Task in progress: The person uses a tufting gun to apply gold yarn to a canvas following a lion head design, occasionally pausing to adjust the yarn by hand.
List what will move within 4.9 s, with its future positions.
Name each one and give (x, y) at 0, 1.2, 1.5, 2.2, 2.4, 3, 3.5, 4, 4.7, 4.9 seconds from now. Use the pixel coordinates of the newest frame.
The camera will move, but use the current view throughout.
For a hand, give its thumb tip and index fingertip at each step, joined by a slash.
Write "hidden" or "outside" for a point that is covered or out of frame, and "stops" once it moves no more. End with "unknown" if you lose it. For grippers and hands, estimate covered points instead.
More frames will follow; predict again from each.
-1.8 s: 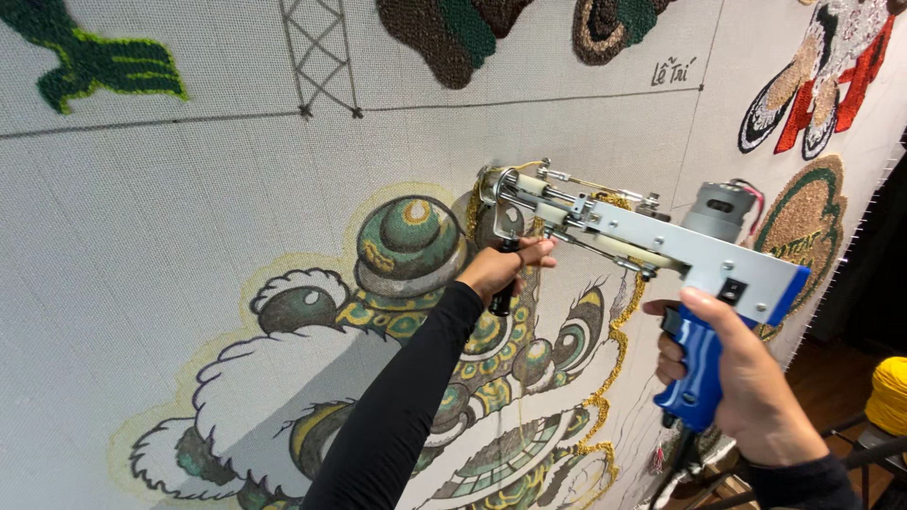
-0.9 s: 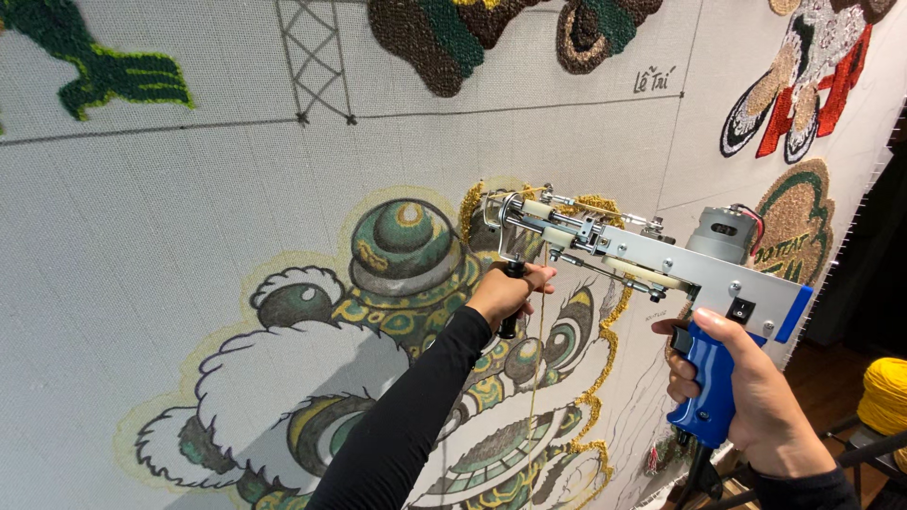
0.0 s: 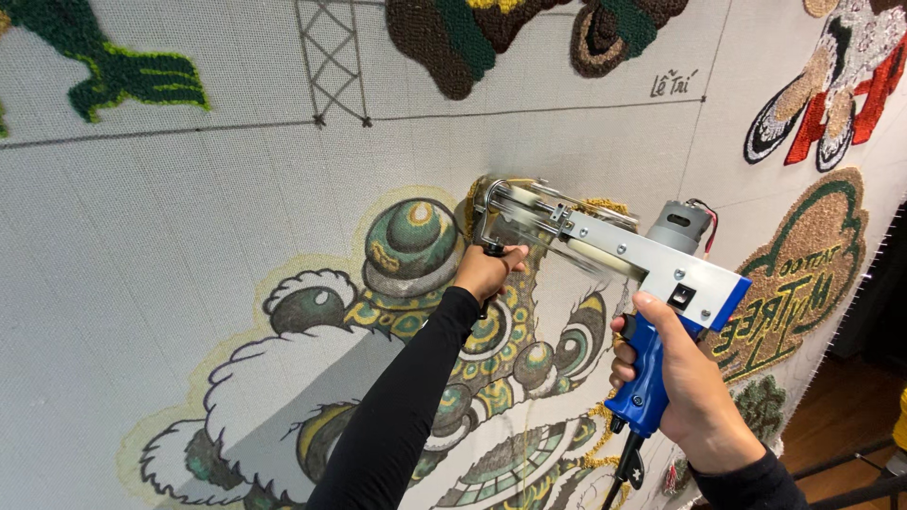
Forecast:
blue and silver tufting gun: (642, 256) (716, 283) (735, 287) (723, 361) (723, 367) (725, 376) (722, 291) (703, 278) (666, 269) (632, 273)
left hand: (524, 249)/(522, 254) (583, 278)/(574, 278) (506, 222)/(491, 194) (526, 227)/(517, 222) (527, 234)/(513, 221) (534, 244)/(517, 243) (578, 294)/(575, 282) (563, 288)/(563, 297) (547, 273)/(547, 272) (532, 267)/(533, 263)
right hand: (641, 299)/(618, 328) (760, 341)/(702, 354) (787, 356)/(730, 364) (755, 420)/(699, 423) (754, 430)/(702, 433) (761, 443)/(701, 442) (752, 350)/(704, 361) (733, 329)/(690, 348) (674, 318)/(658, 329) (633, 323)/(640, 345)

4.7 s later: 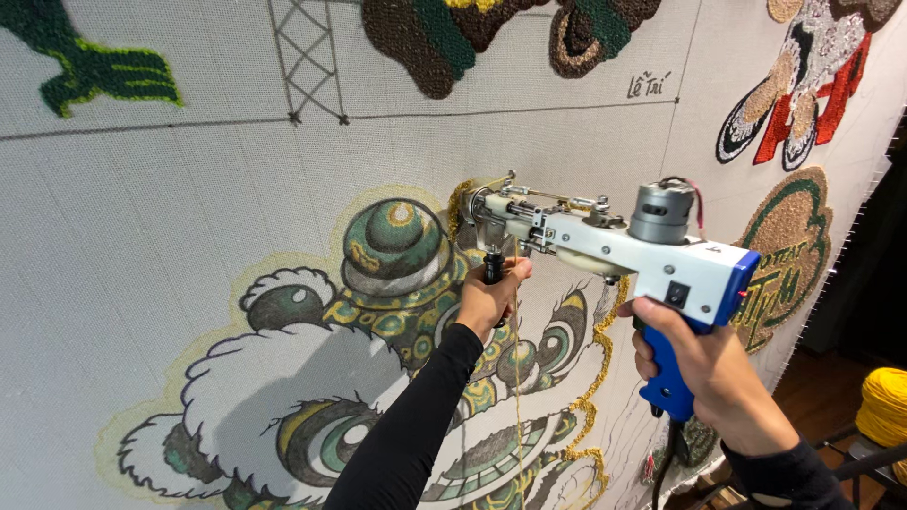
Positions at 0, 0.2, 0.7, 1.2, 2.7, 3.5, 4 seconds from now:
blue and silver tufting gun: (635, 259) (604, 264) (606, 245) (634, 247) (663, 255) (619, 241) (639, 243)
left hand: (524, 266)/(525, 265) (510, 260)/(512, 257) (506, 244)/(506, 242) (516, 253)/(516, 237) (541, 281)/(539, 290) (512, 248)/(509, 249) (525, 244)/(519, 239)
right hand: (639, 304)/(625, 315) (602, 311)/(609, 332) (599, 286)/(597, 306) (644, 293)/(618, 303) (686, 300)/(645, 316) (617, 279)/(601, 310) (640, 285)/(606, 310)

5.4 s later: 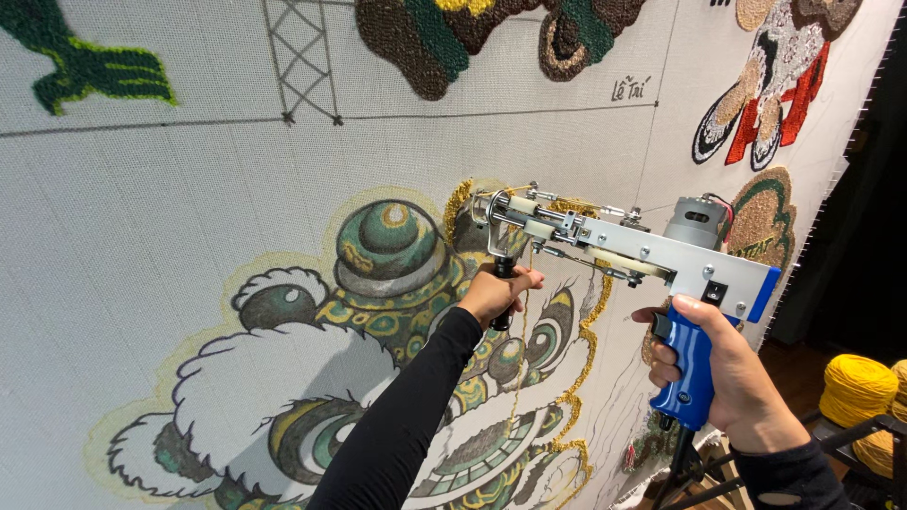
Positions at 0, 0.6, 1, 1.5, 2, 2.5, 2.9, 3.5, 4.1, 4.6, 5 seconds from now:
blue and silver tufting gun: (656, 255) (613, 245) (611, 234) (631, 239) (680, 259) (679, 269) (691, 285) (677, 316) (682, 333) (677, 348) (661, 383)
left hand: (539, 277)/(536, 282) (513, 248)/(512, 246) (509, 236)/(505, 240) (524, 242)/(515, 227) (557, 259)/(558, 261) (559, 268)/(554, 272) (483, 202)/(474, 191) (476, 206)/(465, 191) (487, 221)/(473, 203) (516, 291)/(501, 280) (545, 357)/(541, 357)
right hand: (681, 298)/(637, 319) (615, 284)/(603, 302) (613, 271)/(608, 282) (646, 280)/(614, 297) (711, 311)/(660, 322) (715, 324)/(674, 330) (728, 341)/(688, 343) (714, 372)/(660, 375) (717, 391)/(665, 397) (713, 406)/(660, 409) (710, 441)/(652, 443)

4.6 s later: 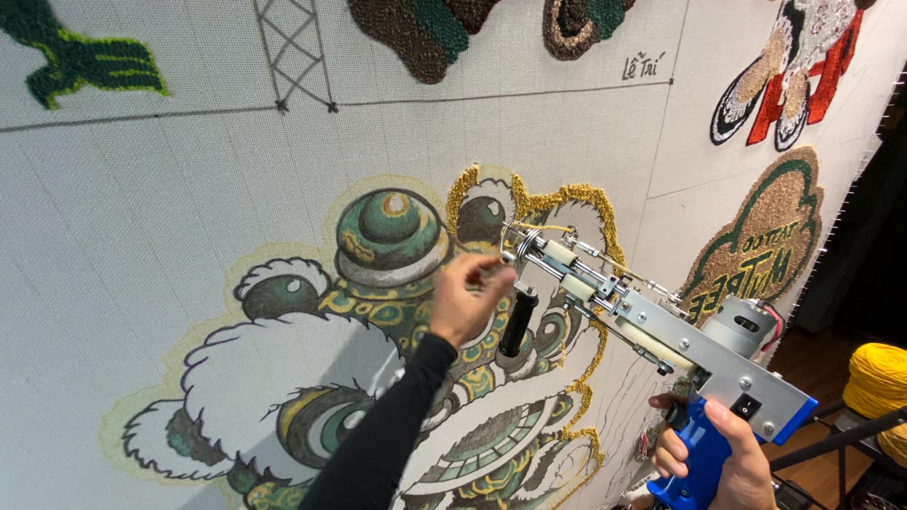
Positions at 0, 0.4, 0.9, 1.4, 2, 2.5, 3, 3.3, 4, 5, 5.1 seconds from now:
blue and silver tufting gun: (677, 341) (659, 377) (700, 414) (708, 424) (692, 413) (695, 410) (696, 336) (690, 276) (670, 260) (613, 244) (614, 243)
left hand: (511, 280)/(497, 269) (540, 348)/(537, 347) (565, 393)/(566, 391) (569, 404)/(564, 408) (555, 382)/(560, 388) (557, 386)/(553, 393) (551, 311)/(549, 317) (556, 272)/(544, 272) (544, 256)/(533, 264) (506, 236)/(499, 256) (505, 233)/(502, 246)
right hand: (712, 402)/(657, 403) (707, 437)/(648, 437) (749, 475)/(691, 475) (755, 486)/(696, 482) (735, 471)/(684, 472) (735, 471)/(679, 473) (724, 393)/(677, 398) (714, 334)/(667, 344) (692, 312)/(652, 329) (605, 286)/(594, 310) (607, 285)/(593, 310)

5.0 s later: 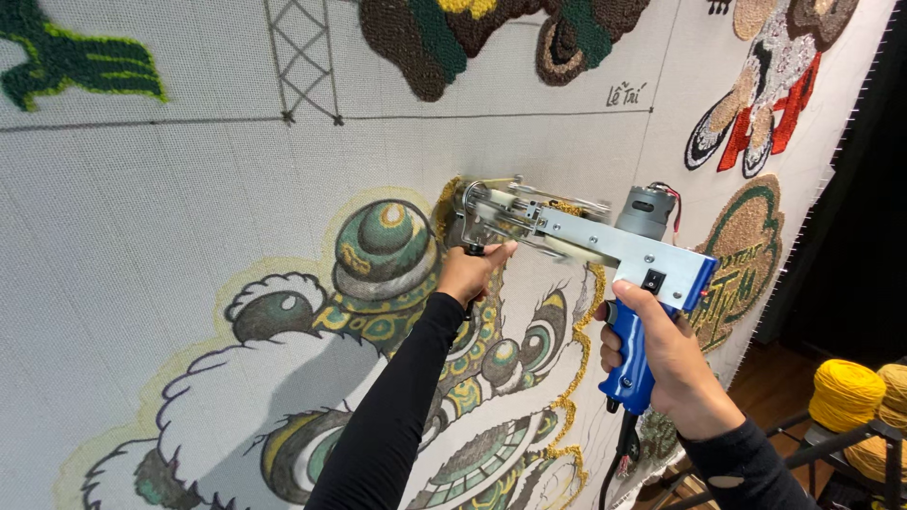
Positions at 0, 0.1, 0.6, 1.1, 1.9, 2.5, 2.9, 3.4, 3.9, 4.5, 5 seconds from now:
blue and silver tufting gun: (618, 251) (618, 249) (623, 242) (672, 281) (695, 303) (720, 312) (732, 349) (720, 391) stops
left hand: (510, 246)/(502, 266) (509, 244)/(504, 257) (514, 236)/(511, 237) (548, 262)/(550, 262) (566, 299)/(562, 280) (505, 212)/(518, 206) (505, 230)/(564, 221) (552, 305)/(572, 283) (561, 306)/(570, 294) (548, 306)/(559, 306) (538, 315)/(559, 322)
right hand: (620, 288)/(607, 312) (621, 286)/(606, 312) (628, 281)/(600, 307) (706, 330)/(669, 332) (735, 361)/(678, 371) (771, 381)/(700, 383) (799, 414)/(721, 418) (782, 448)/(712, 458) (785, 457)/(714, 461) stops

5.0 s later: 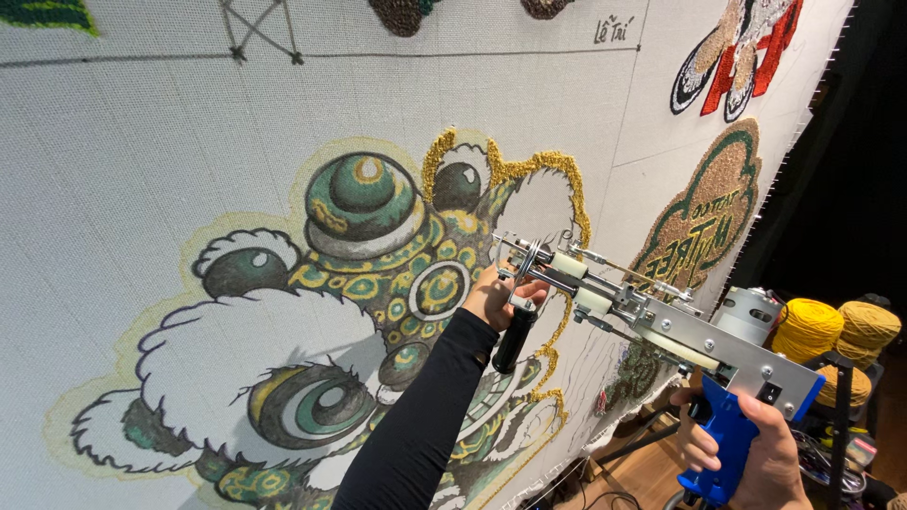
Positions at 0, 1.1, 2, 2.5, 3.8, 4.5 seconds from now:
blue and silver tufting gun: (692, 340) (656, 222) (624, 203) (600, 202) (608, 192) (635, 209)
left hand: (517, 266)/(538, 272) (477, 215)/(500, 255) (460, 201)/(481, 239) (454, 196)/(461, 230) (451, 179)/(464, 228) (480, 188)/(488, 237)
right hand: (745, 397)/(678, 401) (690, 270)/(644, 289) (640, 249)/(606, 269) (608, 240)/(583, 264) (619, 230)/(589, 259) (671, 260)/(623, 270)

